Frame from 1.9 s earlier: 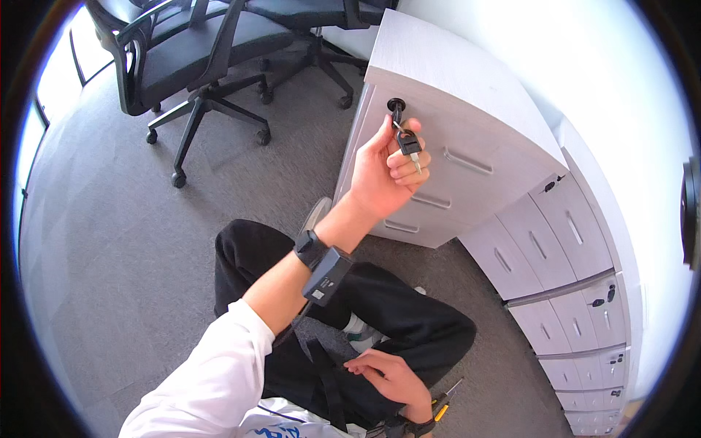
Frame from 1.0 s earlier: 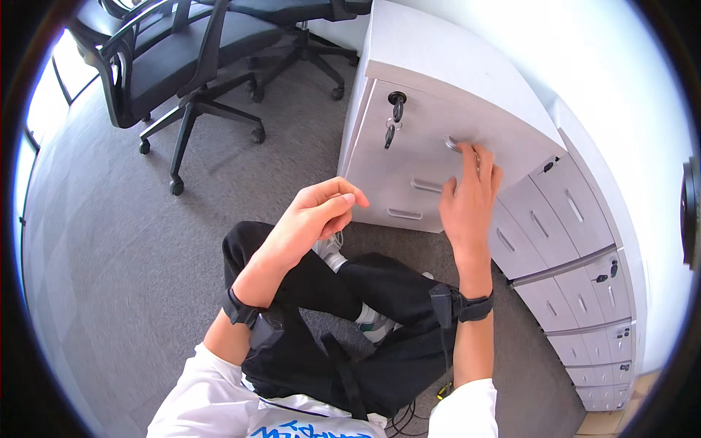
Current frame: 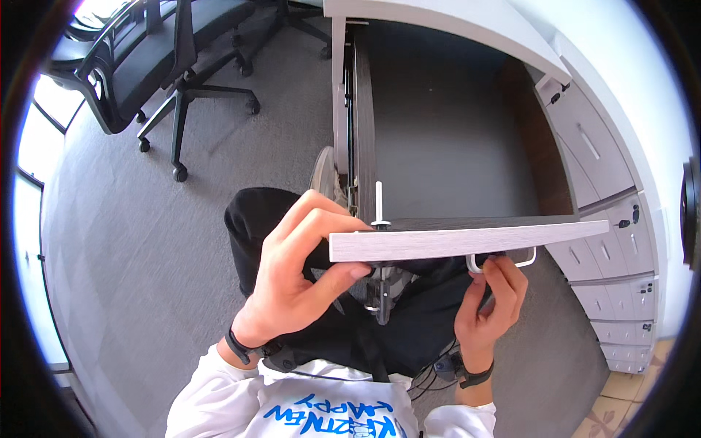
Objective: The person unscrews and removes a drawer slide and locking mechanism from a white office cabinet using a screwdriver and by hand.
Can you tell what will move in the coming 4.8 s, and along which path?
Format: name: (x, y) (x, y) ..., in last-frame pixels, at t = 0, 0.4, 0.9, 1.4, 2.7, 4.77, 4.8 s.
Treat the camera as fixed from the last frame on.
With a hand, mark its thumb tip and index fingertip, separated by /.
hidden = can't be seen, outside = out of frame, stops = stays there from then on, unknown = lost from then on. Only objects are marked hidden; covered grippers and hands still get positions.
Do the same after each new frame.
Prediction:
white three-drawer cabinet: (438, 38) (438, 38) (438, 38) (438, 38) (438, 38) (388, 50) (387, 50)
white-fronted drawer with lock: (455, 170) (443, 197) (445, 197) (445, 197) (456, 109) (452, 85) (452, 85)
left hand: (364, 270)/(363, 236) (370, 293)/(373, 257) (377, 317)/(390, 280) (331, 134)/(349, 97) (337, 2)/outside outside outside
right hand: (479, 278)/(486, 263) (490, 300)/(497, 289) (481, 346)/(519, 325) (533, 291)/(576, 267) (491, 111)/(504, 88) (491, 48)/(488, 29) (492, 46)/(488, 27)

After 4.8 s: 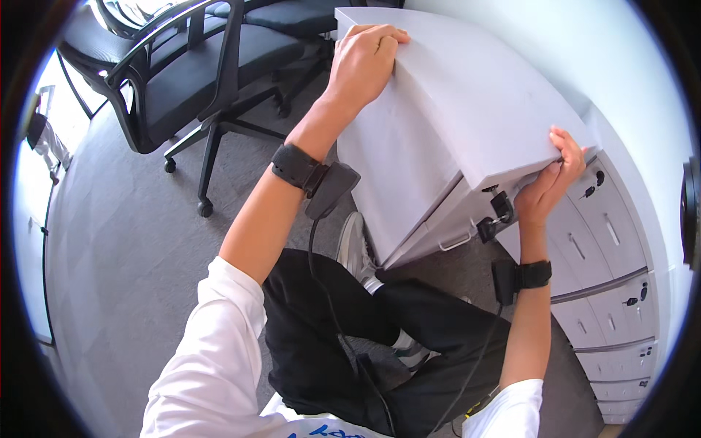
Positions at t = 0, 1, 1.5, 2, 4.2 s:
white three-drawer cabinet: (449, 140) (421, 157) (421, 169) (431, 189) (416, 125)
white-fronted drawer with lock: (517, 195) (517, 195) (517, 195) (536, 234) (544, 285)
left hand: (387, 39)/(404, 38) (397, 82)/(379, 35) (419, 88)/(395, 42) (453, 144)/(430, 85) (319, 132)/(299, 81)
right hand: (554, 159)/(551, 134) (519, 152)/(542, 118) (499, 179)/(548, 121) (528, 216)/(550, 166) (542, 377)/(557, 363)

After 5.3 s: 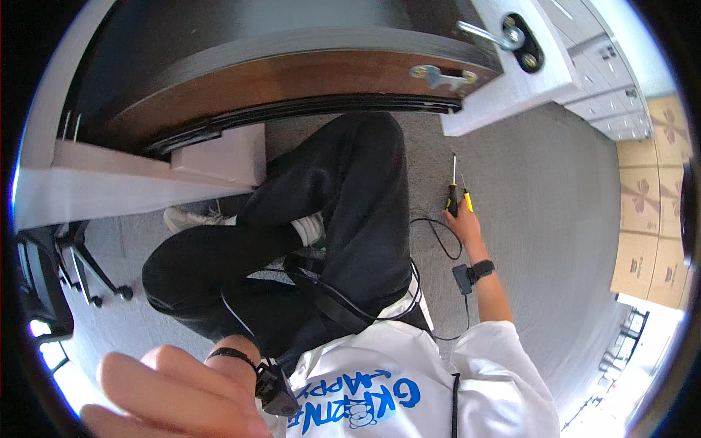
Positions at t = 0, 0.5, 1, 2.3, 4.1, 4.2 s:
large black and yellow screwdriver: (452, 194) (452, 194) (452, 194) (452, 194) (308, 119) (307, 120)
right hand: (443, 212)/(460, 206) (444, 214)/(459, 203) (506, 251)/(500, 230) (437, 198)/(432, 181) outside outside

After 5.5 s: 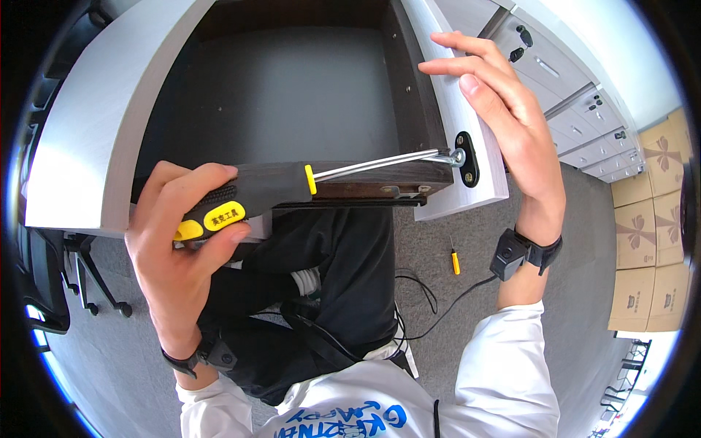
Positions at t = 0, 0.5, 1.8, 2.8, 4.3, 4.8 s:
large black and yellow screwdriver: (287, 182) (288, 184) (273, 185) (262, 184) (287, 172) (285, 135)
left hand: (251, 221)/(225, 181) (250, 224)/(226, 180) (238, 224)/(213, 179) (227, 227)/(203, 179) (222, 211)/(224, 178) (207, 173)/(230, 139)
right hand: (470, 87)/(434, 76) (469, 83)/(431, 77) (463, 74)/(426, 76) (458, 76)/(423, 77) (459, 77)/(421, 84) (470, 81)/(424, 89)

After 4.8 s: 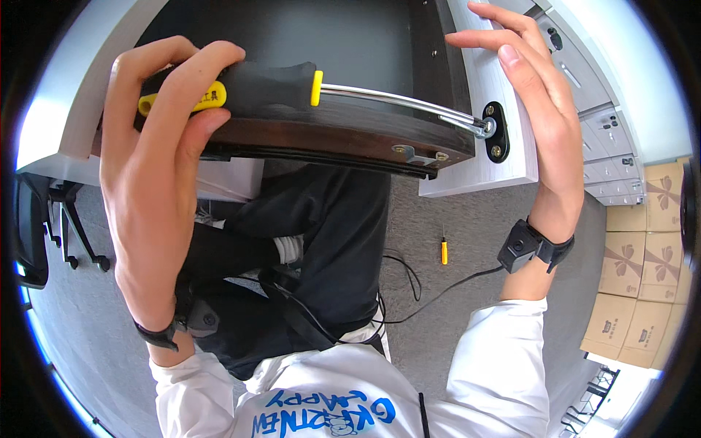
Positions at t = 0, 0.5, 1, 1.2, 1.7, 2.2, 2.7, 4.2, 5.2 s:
large black and yellow screwdriver: (290, 87) (312, 92) (287, 81) (295, 80) (295, 87) (292, 85) hidden (314, 69) (316, 68)
left hand: (195, 103)/(229, 68) (212, 96)/(252, 67) (191, 102)/(227, 62) stops
right hand: (516, 48)/(460, 49) (519, 46)/(463, 51) (518, 45)/(461, 49) (518, 44)/(461, 50) (519, 41)/(462, 50) (523, 45)/(463, 50) (522, 44)/(463, 52) (519, 54)/(466, 69) (525, 58)/(468, 68)

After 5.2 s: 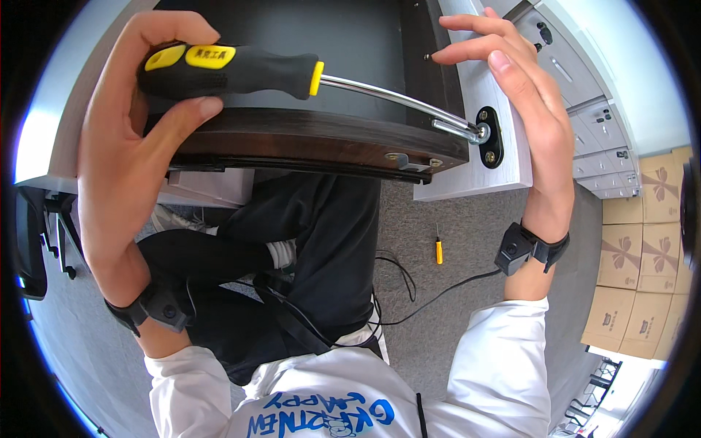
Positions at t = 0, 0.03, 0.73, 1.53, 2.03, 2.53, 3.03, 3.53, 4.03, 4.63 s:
large black and yellow screwdriver: (292, 74) (294, 77) (286, 74) (283, 90) (282, 83) (276, 96) stops
left hand: (195, 109)/(200, 50) (198, 109)/(203, 50) (164, 95)/(167, 38) (184, 88)/(194, 48) (172, 103)/(169, 50) (172, 122)/(172, 65) (173, 129)/(164, 61) (179, 131)/(166, 70) (178, 127)/(164, 65) (173, 128)/(169, 76)
right hand: (505, 52)/(446, 66) (505, 53)/(447, 67) (502, 46)/(442, 60) (499, 45)/(443, 66) (500, 44)/(439, 62) (500, 43)/(440, 61) (495, 39)/(436, 55) stops

